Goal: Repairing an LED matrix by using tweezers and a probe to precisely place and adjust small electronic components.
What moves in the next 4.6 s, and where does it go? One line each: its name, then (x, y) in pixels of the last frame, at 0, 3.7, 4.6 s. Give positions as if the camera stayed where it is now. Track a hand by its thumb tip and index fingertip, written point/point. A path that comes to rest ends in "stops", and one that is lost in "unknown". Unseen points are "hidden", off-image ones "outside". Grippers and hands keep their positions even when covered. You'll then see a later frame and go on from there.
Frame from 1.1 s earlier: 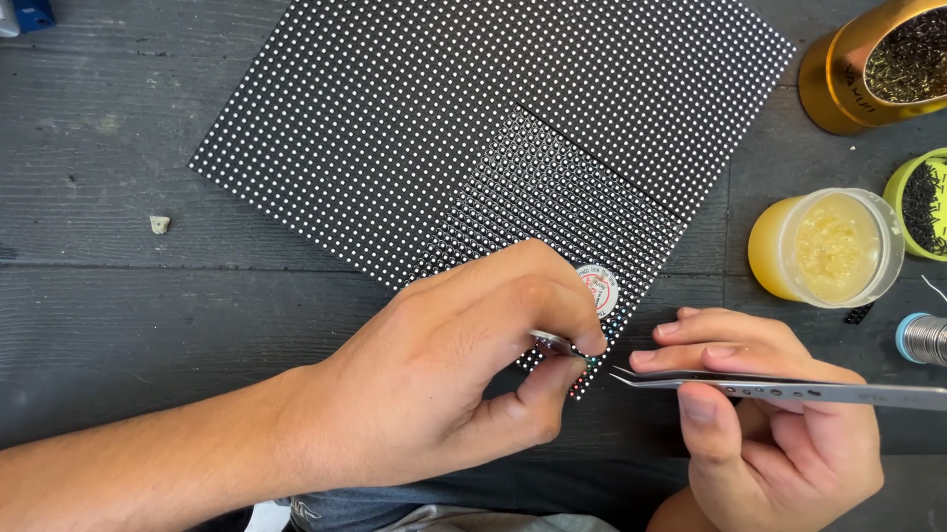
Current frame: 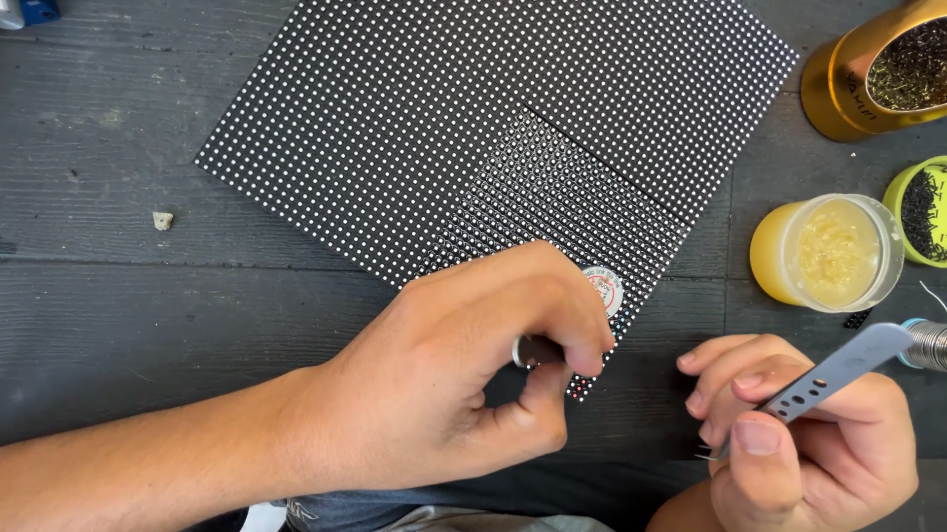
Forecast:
curved-tip tweezers with perforated handle: (811, 387) hidden (429, 117)

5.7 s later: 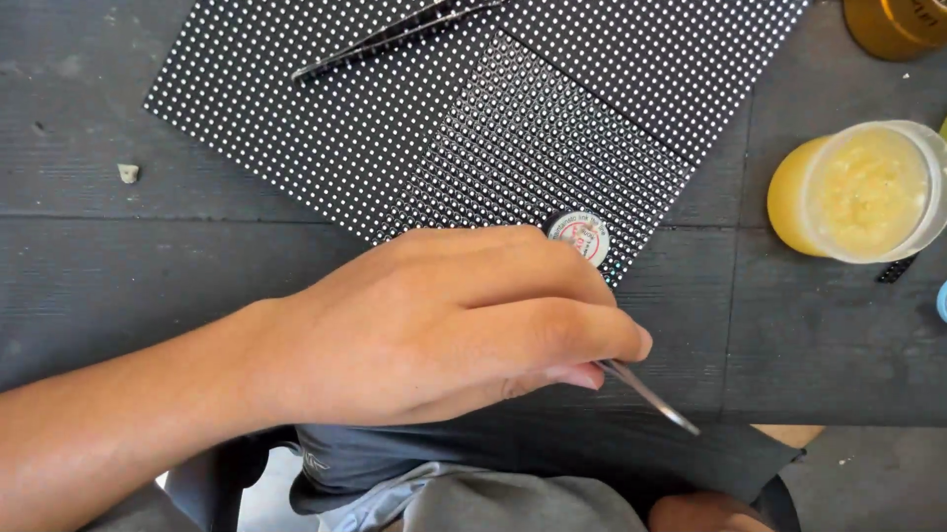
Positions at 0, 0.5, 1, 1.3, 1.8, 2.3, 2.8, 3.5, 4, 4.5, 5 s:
plain silver tweezers: (629, 380) (645, 383) (640, 383) (640, 388) (643, 383) (643, 386) (639, 386) (640, 393) stops
left hand: (601, 370)/(635, 342) (597, 352)/(639, 344) (578, 358)/(633, 350) (595, 356)/(618, 379) (576, 361)/(638, 368) (573, 363)/(635, 359) (588, 364)/(622, 375) (612, 352)/(598, 374) (613, 347)/(598, 375) (609, 356)/(614, 376) (612, 350)/(599, 381)

